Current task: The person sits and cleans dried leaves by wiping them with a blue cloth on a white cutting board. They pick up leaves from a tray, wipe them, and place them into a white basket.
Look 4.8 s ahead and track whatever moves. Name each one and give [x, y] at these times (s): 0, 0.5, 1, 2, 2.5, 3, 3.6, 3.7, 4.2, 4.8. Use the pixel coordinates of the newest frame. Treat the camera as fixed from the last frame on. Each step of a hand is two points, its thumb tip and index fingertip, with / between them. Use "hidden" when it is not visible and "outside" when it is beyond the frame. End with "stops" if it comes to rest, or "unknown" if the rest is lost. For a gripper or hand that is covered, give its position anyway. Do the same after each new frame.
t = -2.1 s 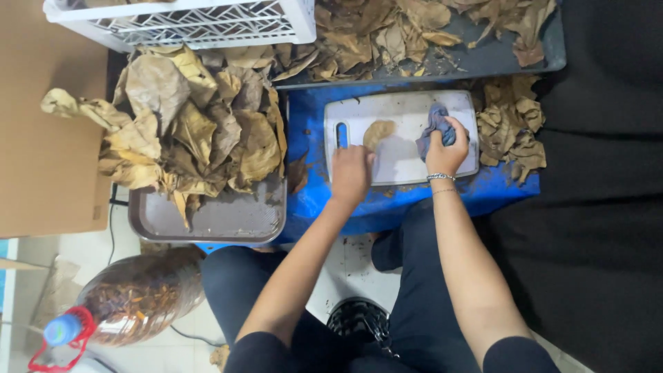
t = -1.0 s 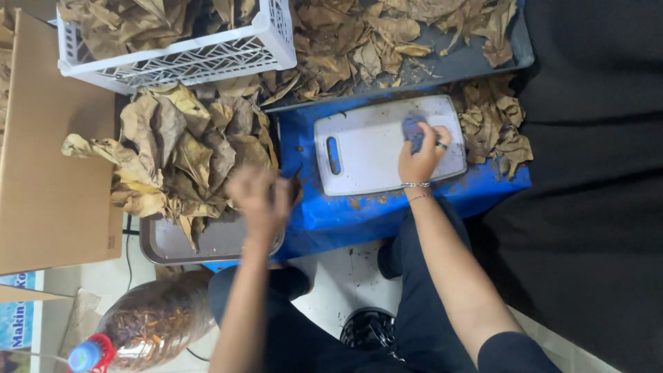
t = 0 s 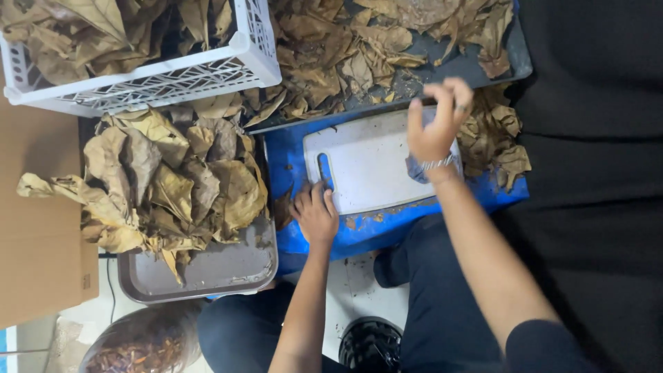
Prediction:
narrow tan dried leaf: hidden hidden hidden hidden hidden hidden [370, 159] [367, 160] [363, 165] [370, 177]
left hand: [329, 192]/[320, 184] [327, 192]/[318, 186] [327, 195]/[317, 190] [327, 195]/[319, 192] [327, 196]/[318, 193] [327, 196]/[317, 192] [326, 196]/[320, 189] [327, 197]/[324, 189] [341, 197]/[338, 185] [344, 197]/[341, 186]
right hand: [416, 99]/[424, 93] outside outside unknown

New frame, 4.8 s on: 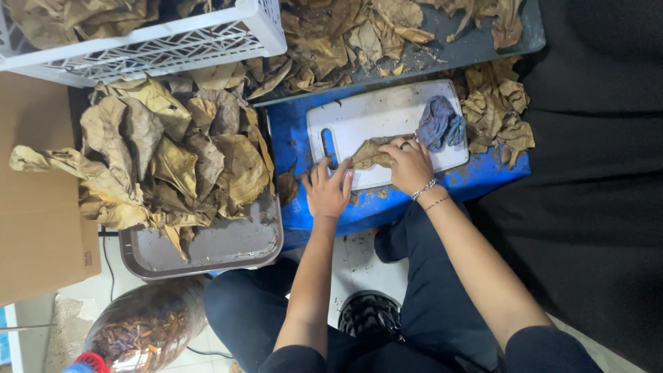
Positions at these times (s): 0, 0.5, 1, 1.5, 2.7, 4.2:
blue cloth: [440, 123] [440, 123] [444, 110] [399, 120] [394, 121] [368, 134]
narrow tan dried leaf: [377, 152] [378, 143] [380, 139] stops
right hand: [392, 160]/[381, 150] [386, 159]/[379, 137] [436, 128]/[441, 107] [397, 141]/[390, 125] [390, 132]/[390, 120] [368, 142]/[362, 130]

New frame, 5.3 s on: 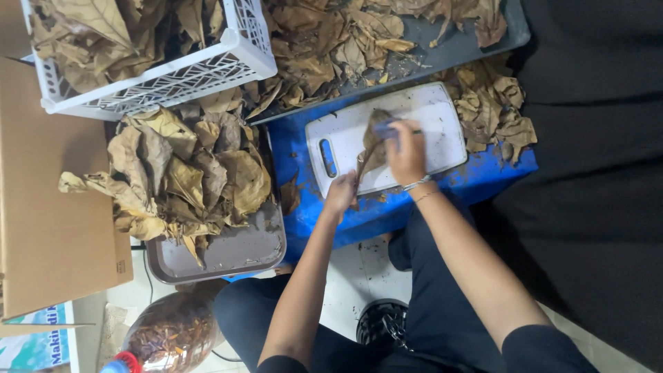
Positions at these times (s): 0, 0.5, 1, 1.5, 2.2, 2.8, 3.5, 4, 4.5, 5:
blue cloth: [386, 131] [365, 151] [369, 136] [386, 117] [369, 132] [407, 114] [423, 131] [424, 135] [406, 141] [432, 119]
narrow tan dried leaf: [374, 140] [378, 132] [372, 144] [373, 148] [370, 144] [375, 145] [371, 141] [333, 182] [107, 152] hidden
left hand: [353, 167]/[358, 184] [361, 171]/[358, 164] [362, 169]/[358, 160] [360, 167]/[354, 166] [360, 167]/[354, 167] [361, 168]/[354, 167] [366, 171]/[356, 167] [308, 206]/[305, 204] [126, 180]/[95, 176] [304, 201]/[298, 193]
right hand: [392, 139]/[392, 126] [370, 158]/[366, 148] [371, 142]/[377, 138] [384, 131]/[389, 123] [373, 144]/[377, 135] [407, 121]/[412, 114] [422, 131]/[426, 125] [425, 128]/[431, 122] [408, 135]/[411, 130] [417, 132]/[435, 114]

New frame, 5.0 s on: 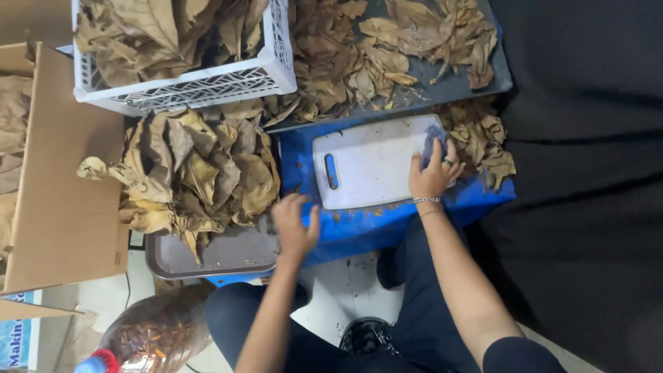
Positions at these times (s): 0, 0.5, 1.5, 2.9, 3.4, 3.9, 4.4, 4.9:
blue cloth: [433, 145] [444, 139] [435, 143] [435, 143] [435, 143] [435, 143] [443, 145] [374, 167]
left hand: [313, 206]/[309, 198] [341, 186]/[327, 182] [339, 188]/[329, 186] [341, 185]/[329, 185] [341, 185]/[330, 186] [345, 190]/[331, 184] [349, 191]/[336, 190] [351, 192]/[337, 189]
right hand: [418, 156]/[436, 141] [417, 156]/[420, 150] [410, 14]/[420, 6] unknown

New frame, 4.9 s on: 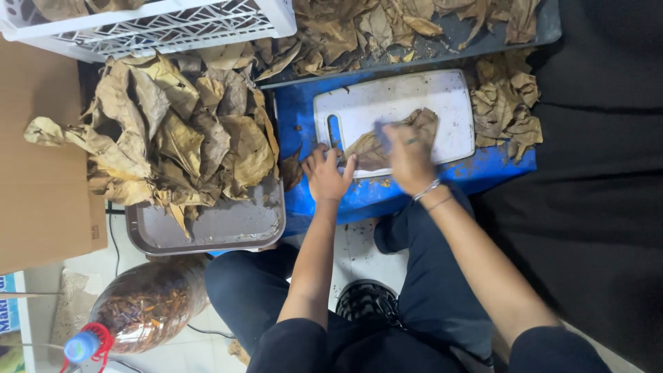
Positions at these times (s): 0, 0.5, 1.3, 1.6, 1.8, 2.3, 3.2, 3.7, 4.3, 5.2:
blue cloth: [384, 135] [401, 118] [381, 131] [397, 118] [373, 140] [363, 152] [383, 140] [389, 131] [381, 137] [390, 115]
left hand: [354, 159]/[339, 156] [356, 158]/[352, 151] stops
right hand: [396, 148]/[389, 130] [399, 133]/[398, 121] [390, 152]/[383, 130] [395, 136]/[396, 119] [380, 158]/[372, 139] [374, 161]/[366, 142] [389, 144]/[382, 131] [393, 138]/[390, 124] [388, 139]/[383, 128] [389, 128]/[387, 113]

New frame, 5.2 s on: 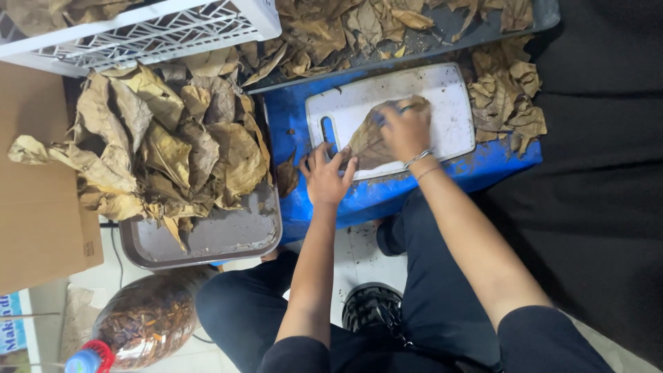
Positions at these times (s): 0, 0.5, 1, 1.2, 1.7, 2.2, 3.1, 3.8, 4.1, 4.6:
blue cloth: [384, 114] [356, 146] [365, 137] [371, 129] [391, 155] [362, 153] [436, 127] [412, 114] [370, 129] [402, 126]
large brown dried leaf: [380, 136] [399, 127] [400, 125] [393, 128] [391, 129] [393, 127] [384, 119] [380, 127] [393, 121] [385, 129]
left hand: [354, 162]/[346, 154] [353, 161]/[344, 156] [353, 160]/[346, 152] [353, 161]/[344, 154] [354, 159]/[339, 148] [349, 160]/[337, 150] [357, 148]/[359, 153] [371, 164]/[360, 146] [370, 164]/[356, 142] [374, 166]/[356, 137]
right hand: [385, 126]/[382, 111] [365, 153]/[356, 139] [377, 147]/[370, 133] [380, 141]/[373, 125] [390, 156]/[400, 142] [358, 154]/[366, 138] [429, 126]/[446, 115] [407, 124]/[418, 103] [377, 142]/[371, 123] [411, 138]/[401, 125]

